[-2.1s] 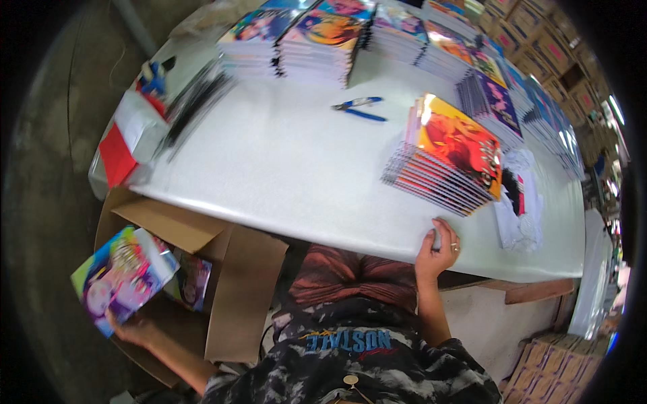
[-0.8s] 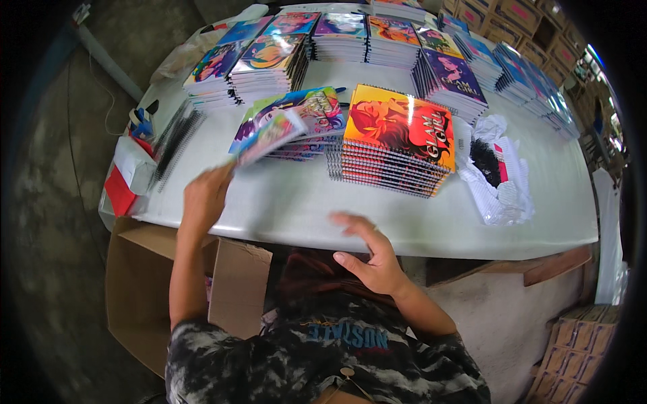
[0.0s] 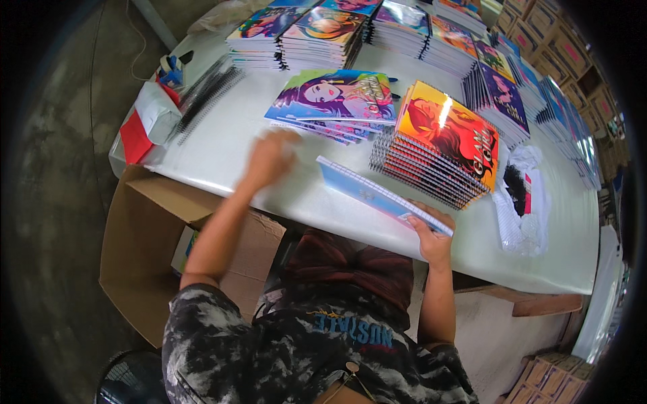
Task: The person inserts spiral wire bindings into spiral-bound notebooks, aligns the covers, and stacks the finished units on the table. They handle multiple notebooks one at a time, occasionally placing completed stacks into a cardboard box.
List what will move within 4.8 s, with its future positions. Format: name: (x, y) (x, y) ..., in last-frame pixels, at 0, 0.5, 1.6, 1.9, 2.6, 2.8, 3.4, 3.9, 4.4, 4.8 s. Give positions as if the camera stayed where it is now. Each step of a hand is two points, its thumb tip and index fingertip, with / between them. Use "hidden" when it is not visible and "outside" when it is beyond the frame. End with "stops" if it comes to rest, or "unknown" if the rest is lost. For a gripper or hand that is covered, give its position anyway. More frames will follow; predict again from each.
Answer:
Glam Girl notebook with blue-pink back: (379, 197) (390, 194) (410, 190) (409, 189) (402, 194) (401, 196) (394, 205) (387, 209) (375, 218) (380, 229)
bundle of black spiral wires: (205, 96) (252, 103) (250, 125) stops
black spiral wire: hidden hidden (311, 169) (335, 140) (333, 138) (321, 133) (337, 147) (327, 151) (300, 141) (310, 160)
left hand: (284, 147)/(286, 134) (246, 124)/(234, 118) (323, 142)/(331, 149) (346, 143)/(352, 133) (351, 132)/(340, 149) (351, 143)/(353, 136) (344, 161)/(355, 146) (334, 168)/(361, 139) (343, 222)/(334, 158) (341, 243)/(340, 191)
right hand: (411, 217)/(412, 202) (418, 219)/(422, 200) (438, 212)/(444, 194) (434, 213)/(441, 195) (429, 217)/(430, 198) (430, 217)/(431, 199) (416, 228)/(418, 208) (411, 231)/(411, 213) (393, 243)/(396, 227) (390, 243)/(393, 227)

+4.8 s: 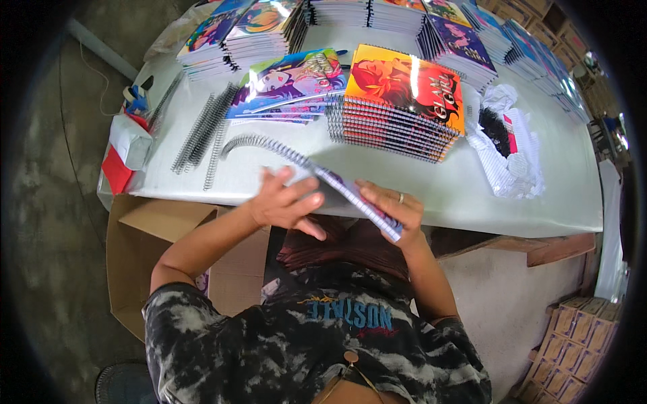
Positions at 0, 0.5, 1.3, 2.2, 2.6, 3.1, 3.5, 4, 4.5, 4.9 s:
Glam Girl notebook with blue-pink back: (349, 197) (346, 202) (317, 193) (302, 205) (337, 164) (315, 196) (317, 191) (335, 203) (354, 210) (366, 208)
black spiral wire: (268, 144) (268, 144) (282, 160) (235, 174) (293, 123) (283, 174) (285, 162) (322, 165) (390, 192) (400, 202)
left hand: (319, 220)/(300, 167) (319, 230)/(288, 155) (315, 224)/(261, 165) (343, 126)/(323, 130) (366, 136)/(340, 122) (325, 226)/(281, 158) (345, 252)/(331, 175) (367, 258)/(329, 182) (340, 174)/(348, 167) (351, 179)/(352, 169)
right hand: (363, 210)/(361, 191) (356, 214)/(353, 195) (339, 215)/(334, 195) (321, 219)/(307, 204) (362, 178)/(358, 159) (342, 205)/(331, 182) (329, 213)/(324, 180) (333, 237)/(335, 180) (362, 187)/(363, 177) (362, 192)/(371, 181)

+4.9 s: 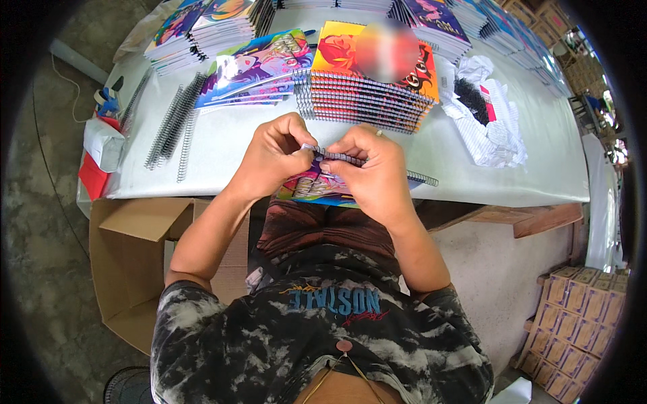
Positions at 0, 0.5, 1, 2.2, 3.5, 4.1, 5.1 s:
Glam Girl notebook with blue-pink back: (334, 180) (377, 35) (377, 52) stops
Glam Girl notebook with blue-pink back: (254, 64) (254, 64) (254, 64) (331, 147) (361, 127) (360, 123) (343, 130)
black spiral wire: (362, 164) outside (379, 24) stops
black spiral wire: (186, 140) (186, 140) (186, 140) (186, 140) (186, 140) (186, 140) (270, 100)
left hand: (315, 151)/(314, 141) (322, 17)/(309, 14) (301, 56)/(293, 53) (255, 148)/(255, 129) (332, 220)/(325, 210) (266, 294)/(271, 291) (259, 100)/(262, 117)
right hand: (327, 163)/(335, 151) (468, 73)/(462, 60) (436, 78)/(438, 73) (365, 152)/(365, 136) (396, 144)/(398, 125) (396, 139)/(398, 119) (380, 143)/(377, 123)

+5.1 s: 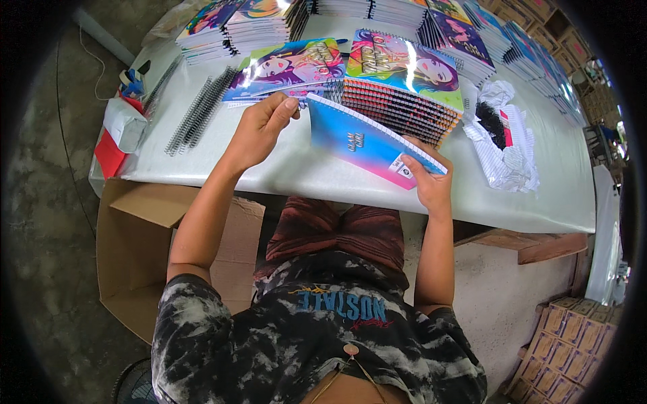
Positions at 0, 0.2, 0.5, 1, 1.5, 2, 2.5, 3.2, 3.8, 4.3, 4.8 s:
Glam Girl notebook with blue-pink back: (369, 141) (369, 143) (369, 148) (362, 150) (353, 159) (347, 168) (332, 172) (340, 191) (336, 183) (334, 172) (334, 191)
black spiral wire: (300, 103) (301, 99) (281, 103) (290, 104) (286, 112) (274, 109) (228, 121) (251, 133) (267, 137) (306, 129) (319, 121)
left hand: (293, 101)/(293, 118) (300, 96)/(296, 107) (299, 110)/(303, 94) (297, 116)/(309, 96) (288, 121)/(294, 104) (310, 195)/(295, 128) (302, 181)/(256, 112) (318, 215)/(290, 150) (321, 230)/(310, 167) (331, 198)/(256, 85) (353, 235)/(348, 173)
right hand: (403, 158)/(403, 139) (404, 161)/(403, 142) (404, 166)/(403, 147) (395, 170)/(393, 153) (388, 177)/(384, 158) (378, 181)/(376, 164) (352, 195)/(354, 174) (349, 197)/(349, 177) (348, 186)/(342, 169) (336, 187)/(337, 163) (330, 185)/(330, 156)

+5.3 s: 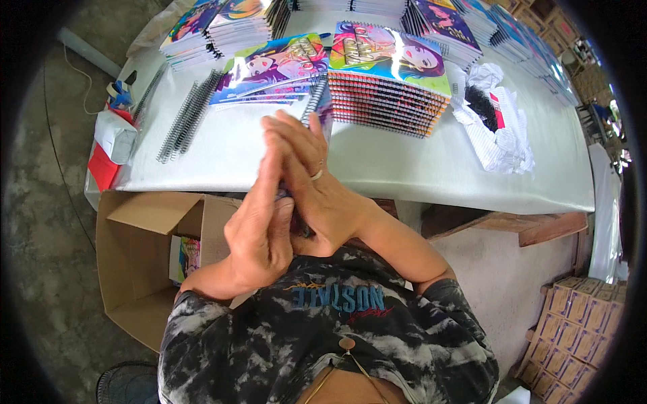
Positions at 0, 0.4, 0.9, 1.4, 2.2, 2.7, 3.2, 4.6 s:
Glam Girl notebook with blue-pink back: (303, 151) (296, 183) (298, 164) (405, 4) (386, 56) stops
Glam Girl notebook with blue-pink back: (271, 65) (271, 65) (271, 65) (271, 65) (361, 25) (369, 32) (282, 45) (337, 121)
black spiral wire: (311, 109) (305, 133) (311, 120) (398, 44) (381, 83) stops
left hand: (283, 200)/(269, 147) (231, 134)/(231, 110) (277, 121)/(278, 110) (339, 23)/(313, 8) (314, 24)/(323, 7) (347, 33)/(349, 29) (262, 92)/(262, 71) (285, 126)/(260, 98)
right hand: (280, 230)/(272, 129) (269, 142)/(280, 132) (297, 135)/(303, 118) (462, 59)/(479, 58) (394, 146)/(427, 131) (389, 158)/(398, 144) (387, 154)/(386, 143) (388, 130)/(409, 112)

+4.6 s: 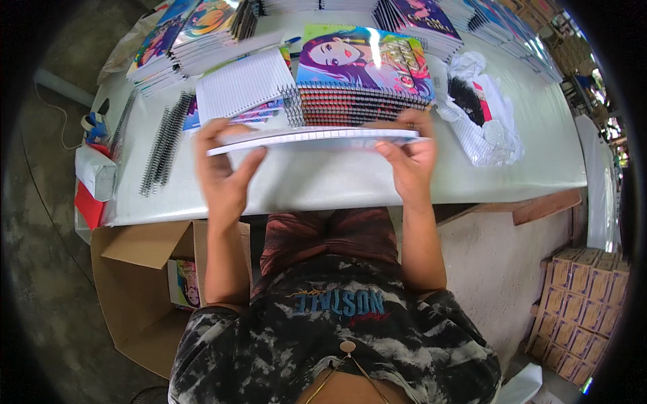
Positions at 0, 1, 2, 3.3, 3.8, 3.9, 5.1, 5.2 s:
Glam Girl notebook with blue-pink back: (315, 139) (313, 146) (333, 150) (317, 173) (297, 210) (292, 203) (288, 208) (299, 215)
black spiral wire: hidden (166, 140) (255, 118) (183, 146) (209, 168) (194, 162) (189, 165) (199, 181)
left hand: (262, 153)/(231, 127) (169, 137)/(160, 138) (251, 117)/(255, 137) (280, 165)/(248, 110) (275, 216)/(210, 171) (276, 218)/(213, 167) (293, 248)/(262, 192) (269, 238)/(201, 195)
right hand: (370, 145)/(390, 122) (361, 152)/(357, 130) (372, 157)/(371, 135) (353, 178)/(343, 159) (328, 211)/(323, 191) (325, 214)/(320, 193) (318, 221)/(313, 202) (322, 222)/(316, 201)

